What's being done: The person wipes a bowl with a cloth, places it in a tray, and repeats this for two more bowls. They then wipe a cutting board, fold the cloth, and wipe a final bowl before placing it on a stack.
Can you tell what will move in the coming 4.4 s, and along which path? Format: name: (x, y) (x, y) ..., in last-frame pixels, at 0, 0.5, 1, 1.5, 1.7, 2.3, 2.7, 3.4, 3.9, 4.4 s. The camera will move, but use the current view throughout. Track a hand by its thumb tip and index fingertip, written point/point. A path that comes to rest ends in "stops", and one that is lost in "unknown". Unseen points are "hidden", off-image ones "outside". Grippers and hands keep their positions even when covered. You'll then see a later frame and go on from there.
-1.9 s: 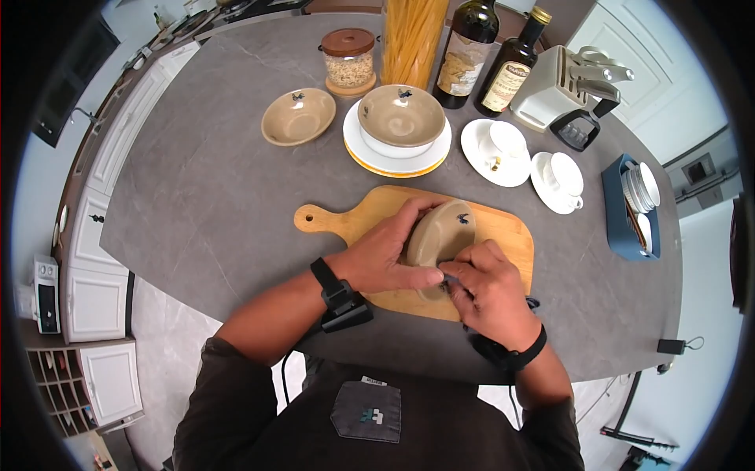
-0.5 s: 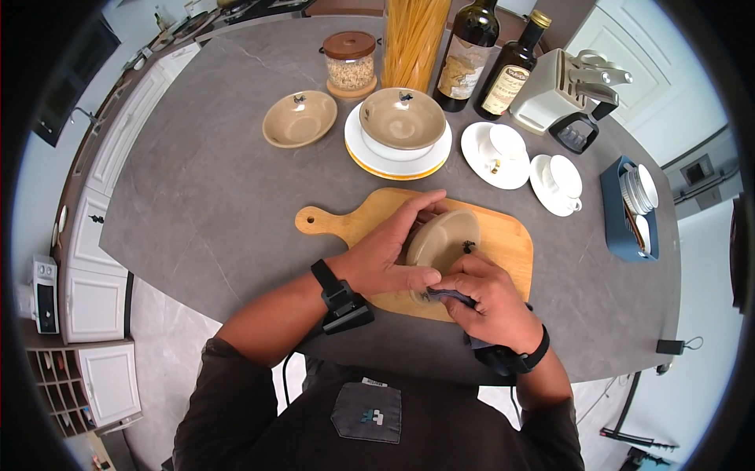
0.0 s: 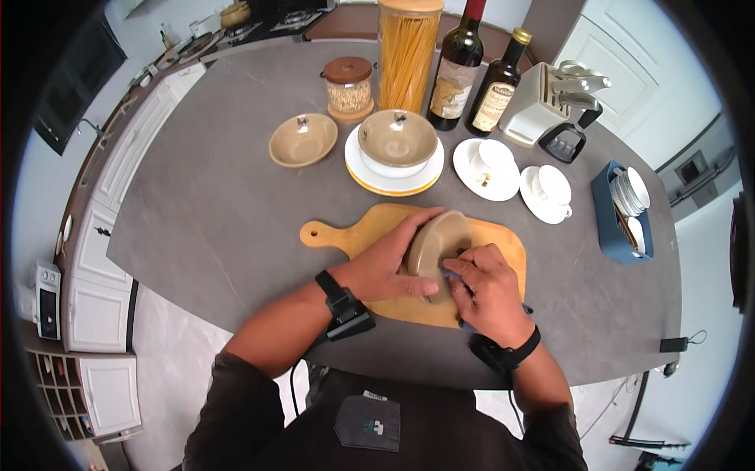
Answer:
blue-gray cloth: (452, 274) (457, 267) (452, 294) (458, 288) (452, 283) (456, 288) (453, 293) (452, 293) (454, 279) (461, 264)
right hand: (459, 282)/(451, 266) (462, 280)/(456, 263) (454, 290)/(446, 276) (456, 288)/(449, 273) (459, 284)/(450, 269) (454, 291)/(444, 276) (451, 296)/(442, 281) (451, 294)/(442, 281) (455, 285)/(446, 271) (463, 273)/(457, 259)

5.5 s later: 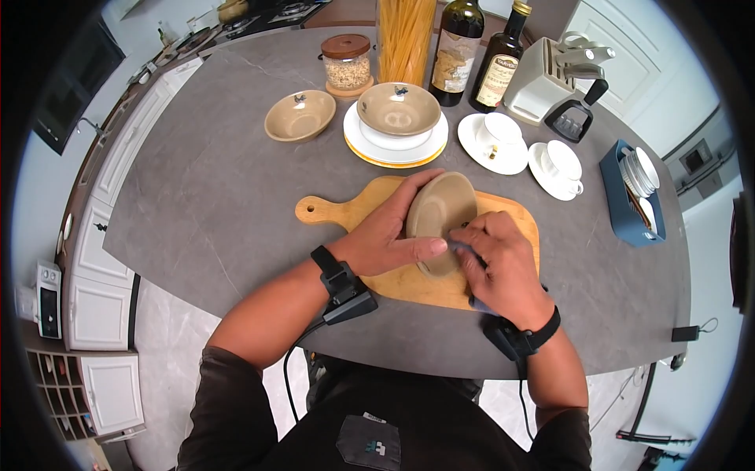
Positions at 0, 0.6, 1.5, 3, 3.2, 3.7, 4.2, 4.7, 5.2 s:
tan ceramic bowl with blue marks: (441, 221) (443, 221) (443, 222) (438, 206) (437, 205) (438, 205) (437, 205) (452, 220) (452, 217)
blue-gray cloth: (466, 250) (462, 257) (463, 268) (499, 255) (499, 255) (498, 256) (497, 255) (498, 247) (467, 241)
left hand: (447, 248)/(444, 174) (444, 245)/(442, 174) (445, 242)/(443, 173) (394, 180)/(398, 178) (398, 186)/(401, 187) (421, 199)/(393, 166) (437, 259)/(429, 240) (448, 245)/(429, 237) (455, 257)/(428, 246)
right hand: (462, 260)/(454, 244) (469, 254)/(458, 240) (455, 278)/(444, 260) (498, 220)/(495, 206) (496, 220)/(493, 207) (494, 222)/(495, 217) (494, 221)/(496, 218) (494, 225)/(500, 217) (464, 265)/(464, 242)

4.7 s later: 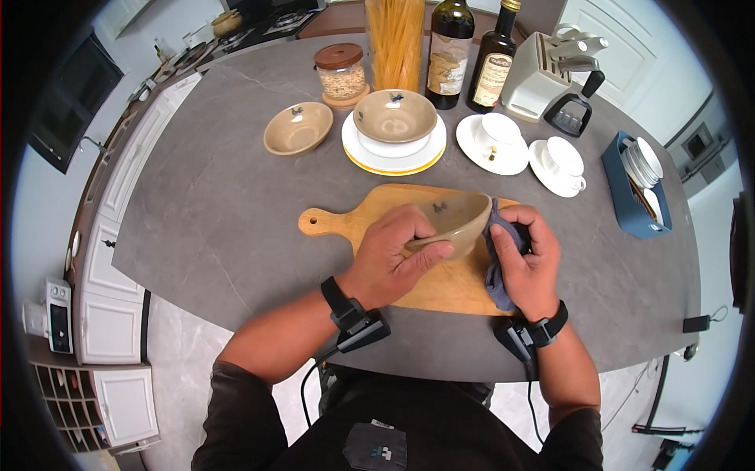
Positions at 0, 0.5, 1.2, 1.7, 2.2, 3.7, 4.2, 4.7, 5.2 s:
tan ceramic bowl with blue marks: (452, 226) (451, 223) (456, 234) (453, 221) (466, 241) (461, 255) (452, 263) (455, 236) (458, 244)
blue-gray cloth: (500, 251) (466, 248) (480, 236) (490, 230) (494, 225) (509, 262) (509, 268) (504, 251) (491, 252)
left hand: (448, 252)/(429, 245) (455, 264)/(429, 254) (457, 271)/(431, 262) (449, 257)/(424, 253) (456, 283)/(435, 275) (416, 249)/(421, 253) (440, 264)/(427, 265) (432, 236)/(431, 247) (432, 252)/(437, 245)
right hand: (495, 229)/(500, 220) (465, 271)/(463, 250) (483, 248)/(484, 231) (464, 267)/(462, 252) (502, 219)/(494, 198) (500, 231)/(484, 214) (490, 249)/(485, 222) (464, 283)/(459, 254) (492, 233)/(491, 207)

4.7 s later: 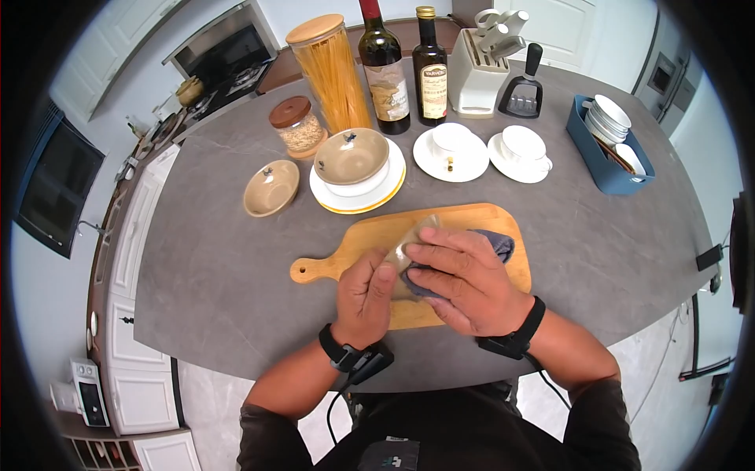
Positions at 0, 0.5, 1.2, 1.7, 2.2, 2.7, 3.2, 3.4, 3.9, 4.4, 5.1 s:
tan ceramic bowl with blue marks: (415, 257) (421, 263) (421, 264) (425, 274) (419, 265) (425, 283) (423, 269) (425, 265) (414, 248) (426, 264) (408, 247)
blue-gray cloth: (460, 259) (453, 262) (459, 260) (449, 267) (467, 267) (463, 281) (450, 272) (450, 271) (477, 263) (459, 265) (474, 260)
left hand: (388, 264)/(397, 272) (392, 277)/(403, 269) (391, 277)/(404, 275) (410, 287)/(404, 288) (377, 264)/(394, 273) (431, 300)/(404, 296) (419, 286)/(400, 291) (408, 281)/(397, 288) (388, 262)/(388, 278) (400, 274)/(394, 288) (369, 252)/(389, 265)
right hand: (433, 296)/(414, 273) (450, 244)/(442, 220) (452, 228)/(438, 213) (450, 262)/(437, 241) (452, 235)/(437, 215) (446, 269)/(434, 241) (442, 259)/(436, 226) (450, 248)/(440, 214) (427, 299)/(408, 288) (454, 239)/(448, 219) (431, 296)/(409, 289)

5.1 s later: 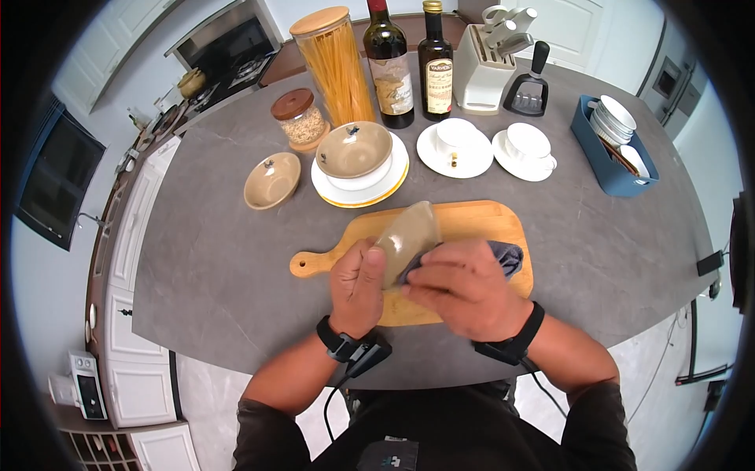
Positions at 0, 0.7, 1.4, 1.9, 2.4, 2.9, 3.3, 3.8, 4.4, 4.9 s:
tan ceramic bowl with blue marks: (410, 243) (403, 240) (397, 246) (406, 248) (415, 250) (421, 257) (429, 262) (426, 259) (413, 236) (404, 250)
blue-gray cloth: (478, 258) (457, 269) (454, 268) (457, 267) (459, 277) (456, 268) (465, 258) (463, 258) (477, 249) (451, 261)
left hand: (371, 248)/(391, 261) (353, 240)/(385, 240) (359, 238)/(383, 233) (379, 259)/(394, 244) (398, 268)/(398, 276) (418, 282)/(404, 290) (412, 283)/(400, 289) (392, 273)/(403, 270) (398, 264)/(399, 266) (358, 251)/(385, 255)
right hand: (433, 293)/(411, 286) (450, 238)/(441, 223) (447, 254)/(439, 230) (458, 249)/(448, 229) (440, 293)/(422, 287) (443, 284)/(424, 270) (461, 233)/(450, 212) (460, 233)/(450, 211) (438, 291)/(414, 277) (450, 248)/(440, 224)

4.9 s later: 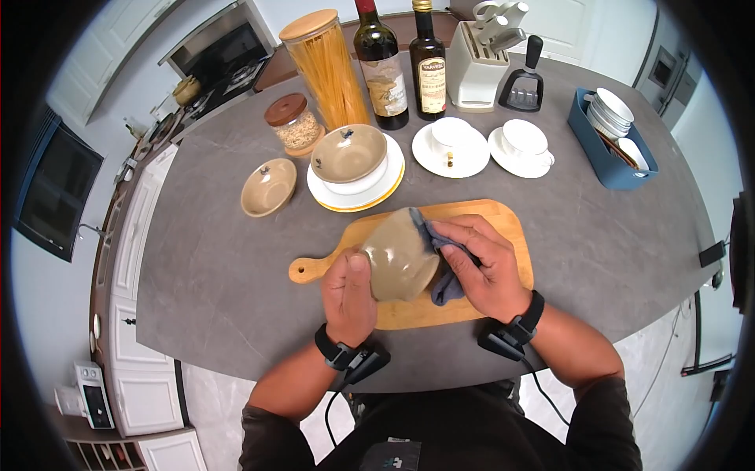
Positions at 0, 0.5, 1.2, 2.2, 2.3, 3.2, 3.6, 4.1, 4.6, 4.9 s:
tan ceramic bowl with blue marks: (400, 254) (401, 251) (405, 252) (422, 265) (418, 261) (396, 257) (389, 249) stops
blue-gray cloth: (447, 264) (453, 268) (455, 279) (452, 277) (455, 267) (449, 271) stops
left hand: (353, 258)/(381, 260) (369, 262)/(386, 270) (378, 267)/(389, 259) (400, 284)/(398, 285) (384, 283)/(391, 271) (341, 252)/(377, 252) (331, 240)/(374, 231) (332, 230)/(374, 221) (339, 235)/(376, 224) (336, 236)/(373, 222)
right hand: (446, 251)/(436, 228) (441, 292)/(415, 275) (453, 255)/(444, 239) (453, 258)/(442, 237) (454, 247)/(446, 222) (448, 257)/(439, 231) (443, 261)/(433, 238) (441, 261)/(434, 233) (442, 258)/(437, 232) (441, 262)/(439, 236)

